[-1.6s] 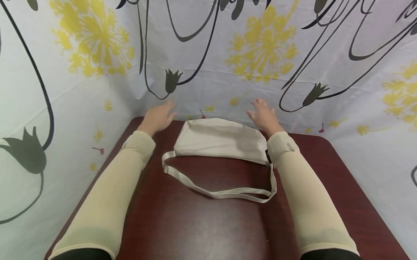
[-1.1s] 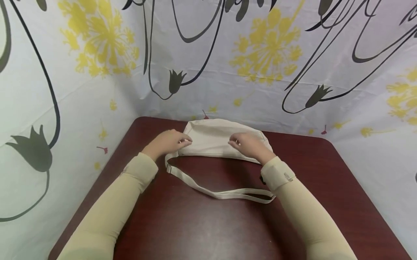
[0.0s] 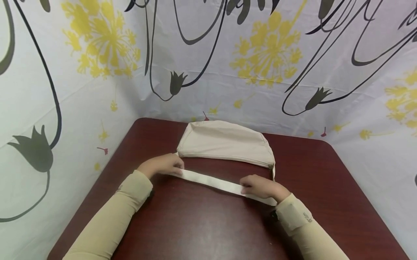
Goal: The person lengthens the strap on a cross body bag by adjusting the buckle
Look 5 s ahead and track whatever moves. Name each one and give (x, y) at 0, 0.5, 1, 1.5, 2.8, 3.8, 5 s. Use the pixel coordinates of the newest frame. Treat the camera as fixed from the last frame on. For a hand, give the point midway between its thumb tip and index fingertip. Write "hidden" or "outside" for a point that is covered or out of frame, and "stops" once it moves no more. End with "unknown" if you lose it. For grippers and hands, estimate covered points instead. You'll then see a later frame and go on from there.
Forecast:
left hand: (185, 174) (183, 167) (182, 166) (182, 165) (182, 164) (184, 164) (188, 159)
right hand: (247, 191) (259, 180) (265, 175) (271, 175) (248, 163) (193, 165) (193, 161)

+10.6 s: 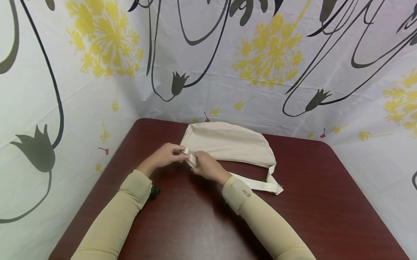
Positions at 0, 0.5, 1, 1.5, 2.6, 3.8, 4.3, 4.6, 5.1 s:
right hand: (196, 166) (194, 163) (193, 160) (191, 159) (197, 162) (196, 161) (193, 159) (193, 157) (197, 161)

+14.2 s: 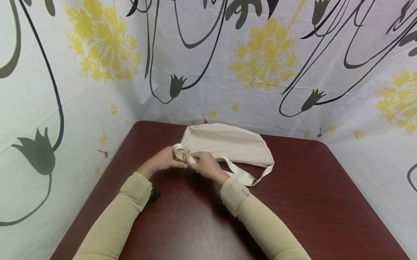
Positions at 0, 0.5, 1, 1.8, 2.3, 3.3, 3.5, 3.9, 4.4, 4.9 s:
right hand: (191, 161) (190, 161) (192, 161) (195, 160) (195, 161) (197, 161) stops

